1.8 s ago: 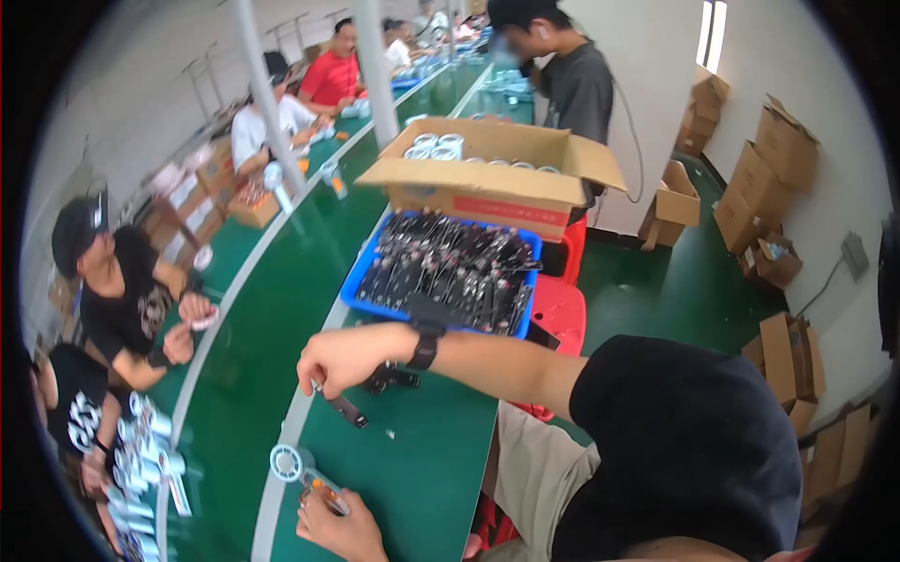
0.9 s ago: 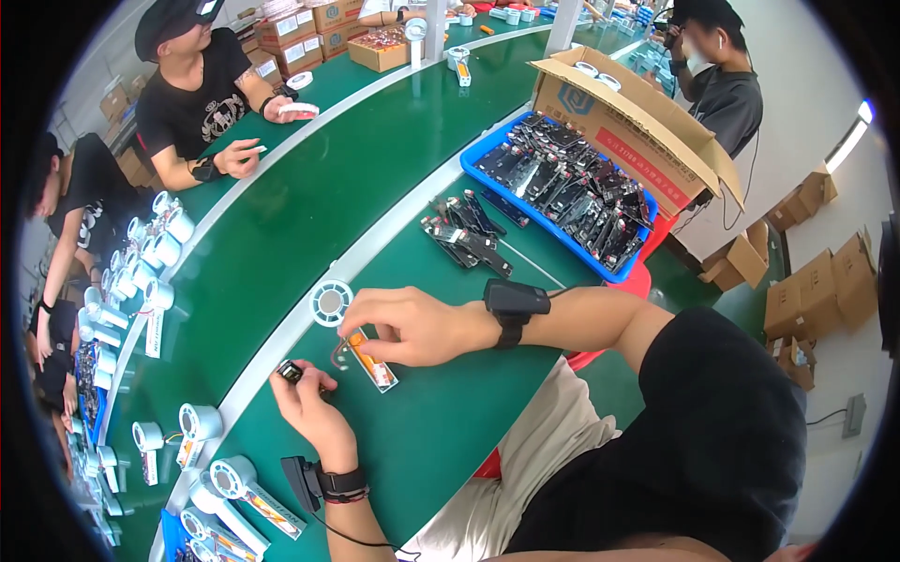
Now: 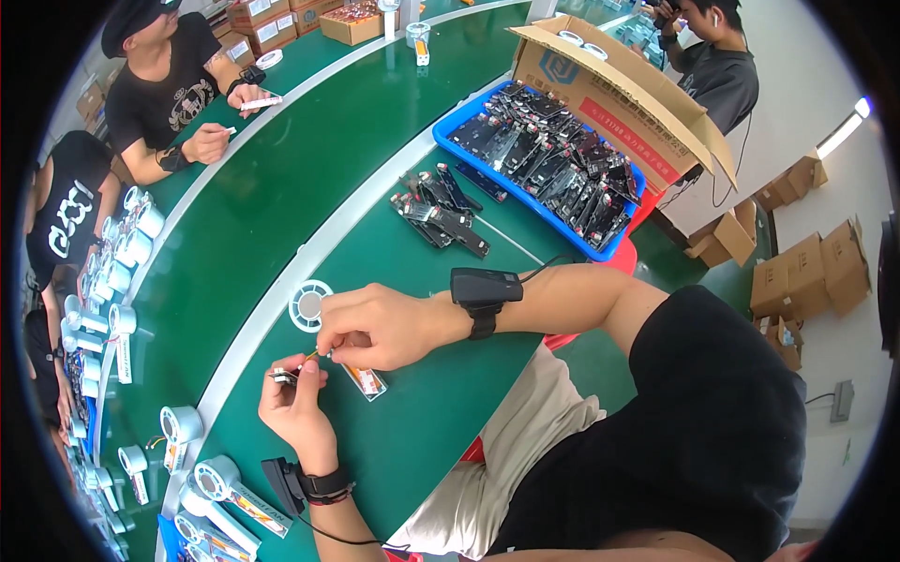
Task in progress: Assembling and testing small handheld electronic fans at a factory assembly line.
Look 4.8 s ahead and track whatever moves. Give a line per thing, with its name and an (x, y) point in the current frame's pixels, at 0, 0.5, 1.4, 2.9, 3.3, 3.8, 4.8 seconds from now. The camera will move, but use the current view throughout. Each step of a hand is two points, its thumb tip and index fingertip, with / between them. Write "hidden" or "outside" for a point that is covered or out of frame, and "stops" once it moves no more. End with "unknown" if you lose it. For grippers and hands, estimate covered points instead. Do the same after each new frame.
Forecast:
black circuit board: (287, 378) (319, 374) (338, 374) (327, 376) (327, 377) (328, 378) (338, 396)
left hand: (309, 361)/(303, 357) (339, 368)/(336, 361) (345, 372)/(335, 371) (314, 365)/(318, 343) unknown
right hand: (339, 357)/(329, 348) (347, 369)/(324, 360) (351, 365)/(346, 357) (331, 354)/(333, 348) (333, 351)/(330, 346) (331, 356)/(334, 347) (362, 377)/(346, 377)

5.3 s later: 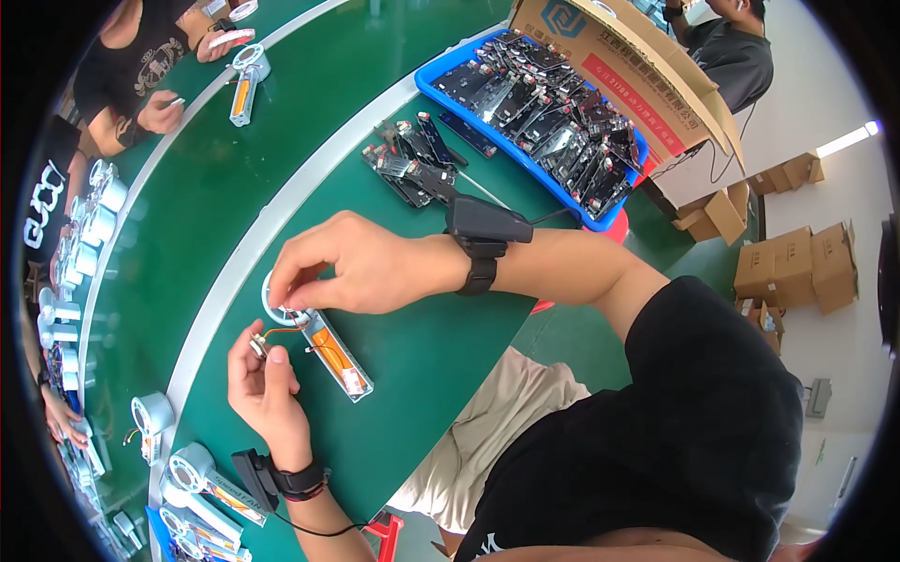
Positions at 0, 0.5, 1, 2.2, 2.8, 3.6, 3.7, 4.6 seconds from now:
black circuit board: (262, 348) (288, 358) (293, 364) (297, 373) (293, 383) (297, 366) (304, 358) (321, 323)
light blue handheld fan with open handle: (246, 83) (246, 83) (246, 83) (246, 83) (246, 83) (246, 83) (246, 83) (126, 260)
left hand: (277, 349)/(260, 323) (297, 354)/(278, 325) (309, 360)/(283, 332) (314, 358)/(288, 349) (323, 353)/(293, 342) (320, 347)/(291, 335) (323, 347)/(295, 331) (334, 319)/(310, 305)
right hand: (297, 313)/(281, 307) (301, 331)/(282, 320) (310, 348)/(287, 346) (317, 356)/(296, 365) (323, 359)/(302, 367) (328, 355)/(308, 361) (327, 348)/(308, 352) (114, 307)/(117, 272)

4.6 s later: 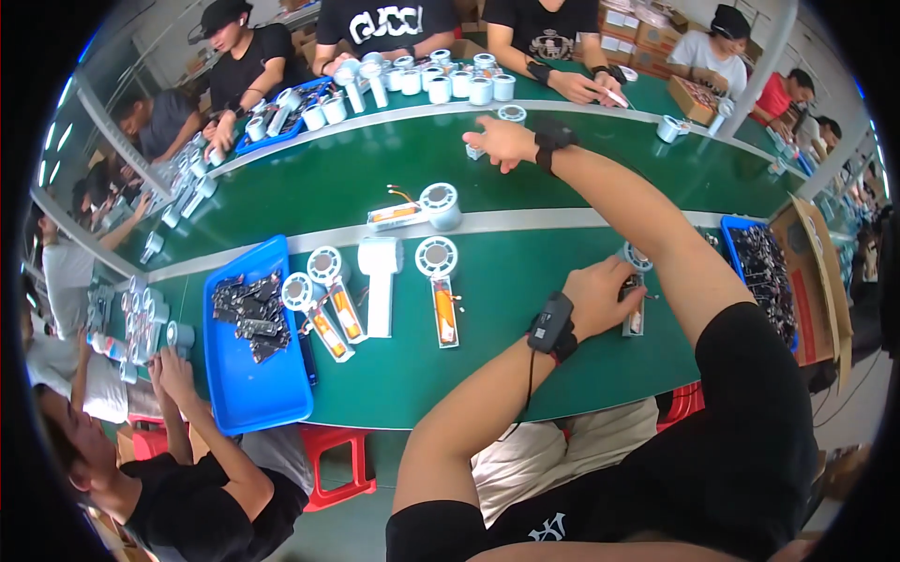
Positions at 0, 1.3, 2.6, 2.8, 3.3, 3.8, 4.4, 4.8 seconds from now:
black circuit board: (627, 287) (602, 288) (591, 283) (602, 290) (605, 282) (602, 283) (602, 283) (596, 278)
light blue handheld fan with open handle: (494, 132) (484, 267) stops
left hand: (639, 290)/(630, 273) (616, 292)/(617, 278) (609, 284)/(607, 268) (615, 293)/(616, 272) (612, 289)/(614, 266) (606, 288)/(611, 263) (603, 283)/(618, 257) (606, 282)/(621, 260)
right hand: (465, 138)/(475, 128) (634, 260)/(632, 249) (631, 305)/(633, 294) (647, 277)/(651, 263) (636, 270)/(637, 258) (634, 279)/(639, 269) (634, 284)/(640, 274) (636, 280)/(640, 278)

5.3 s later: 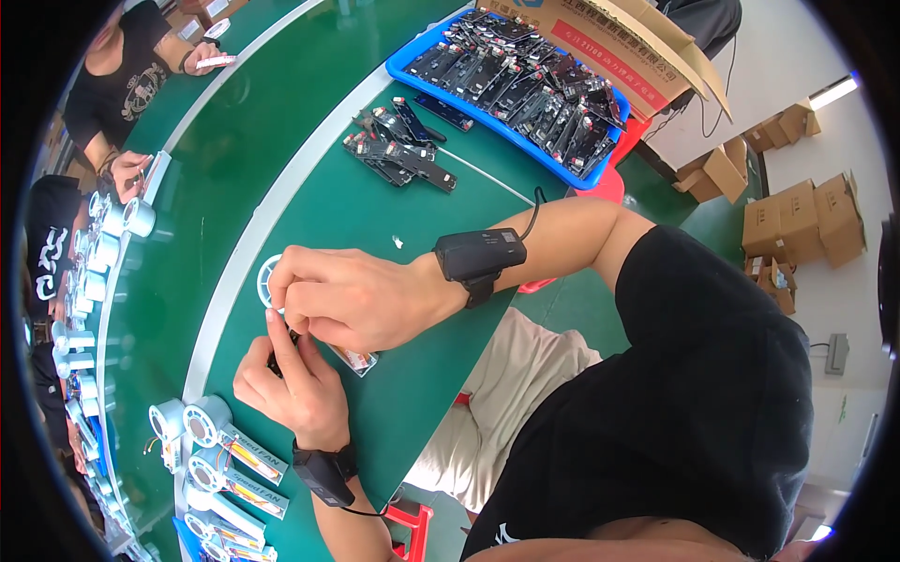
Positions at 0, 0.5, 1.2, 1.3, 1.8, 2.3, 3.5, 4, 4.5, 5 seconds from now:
light blue handheld fan with open handle: (316, 318) (316, 318) (316, 318) (316, 318) (316, 318) (316, 318) (316, 318) (316, 318) (316, 318) (313, 299)
black circuit board: (281, 357) (284, 359) (281, 347) (280, 349) (299, 348) (295, 342) (295, 348) (301, 348) (314, 350) (319, 345)
left hand: (290, 330)/(270, 310) (299, 333)/(282, 309) (262, 330)/(263, 306) (264, 332)/(262, 307) (304, 344)/(285, 312) (307, 339)/(286, 309) (316, 338)/(302, 306) (319, 340)/(301, 310) (311, 336)/(301, 312) (307, 327)/(303, 307)
right hand: (307, 320)/(314, 323) (314, 327)/(323, 327) (322, 345)/(320, 328) (328, 340)/(327, 327) (316, 329)/(317, 317) (312, 319)/(310, 313) (317, 325)/(320, 305) (312, 314)/(312, 297) (326, 327)/(330, 312) (324, 315)/(323, 302)

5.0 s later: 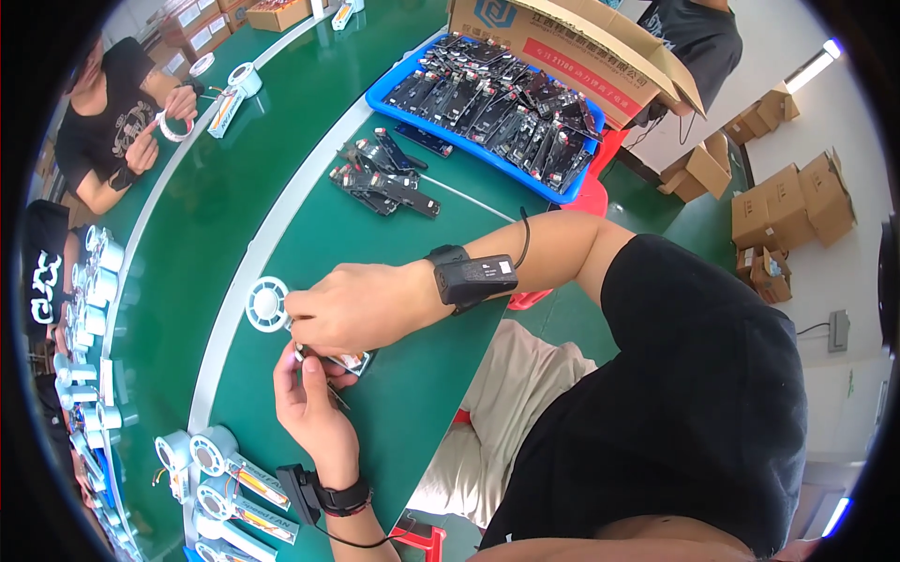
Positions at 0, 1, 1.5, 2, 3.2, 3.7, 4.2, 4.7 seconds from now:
black circuit board: (318, 375) (307, 367) (309, 372) (307, 372) (309, 377) (305, 382) (296, 381) (302, 373)
left hand: (306, 358)/(300, 339) (290, 352)/(291, 335) (296, 354)/(287, 336) (353, 361)/(291, 331) (343, 370)/(290, 340) (338, 374)/(285, 339) (323, 373)/(276, 340) (287, 363)/(275, 336)
right hand: (321, 346)/(319, 333) (310, 339)/(302, 328) (313, 337)/(309, 327) (305, 351)/(299, 340) (307, 348)/(304, 321) (310, 350)/(306, 341) (306, 354)/(300, 349) (303, 347)/(297, 330)

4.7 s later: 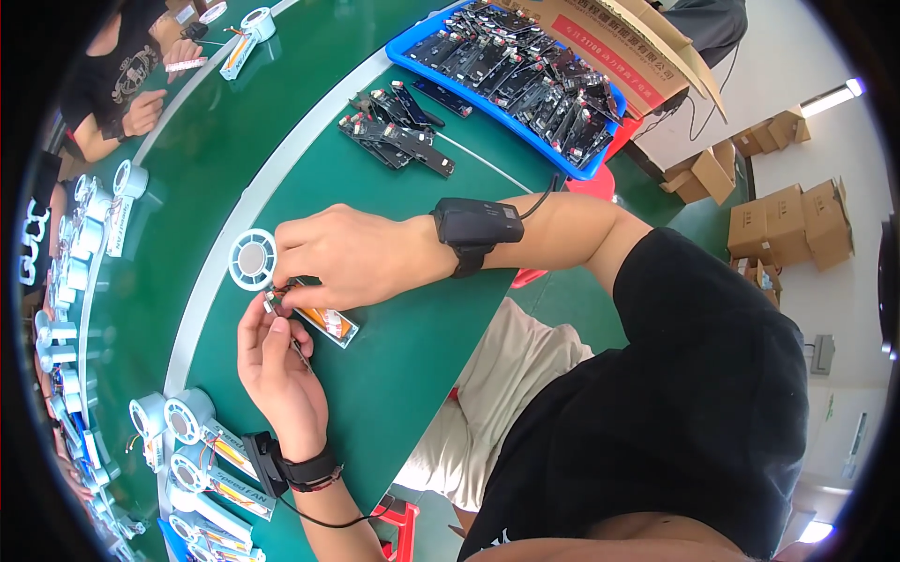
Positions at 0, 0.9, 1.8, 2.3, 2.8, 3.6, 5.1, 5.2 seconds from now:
light blue handheld fan with open handle: (292, 292) (277, 302) (290, 290) (290, 320) (109, 354) (98, 410) stops
black circuit board: (288, 333) (286, 342) (318, 310) (326, 325) (122, 354) (109, 414) stops
light blue handheld fan with open handle: (247, 42) (247, 42) (247, 42) (247, 42) (247, 42) (130, 179) (270, 323) (265, 346)
black circuit board: hidden hidden hidden hidden hidden hidden (359, 118) (327, 145)
left hand: (274, 320)/(263, 291) (286, 310)/(278, 292) (292, 295)/(279, 288) (297, 274)/(286, 288) (297, 285)/(293, 300) (315, 277)/(310, 280) (280, 269)/(276, 264) (277, 281)/(269, 274)
right hand: (294, 303)/(289, 284) (305, 289)/(308, 279) (298, 282)/(282, 264) (321, 277)/(328, 256) (194, 249)/(203, 224) (136, 186)/(152, 178) (357, 83)/(339, 74) (321, 113)/(301, 106)

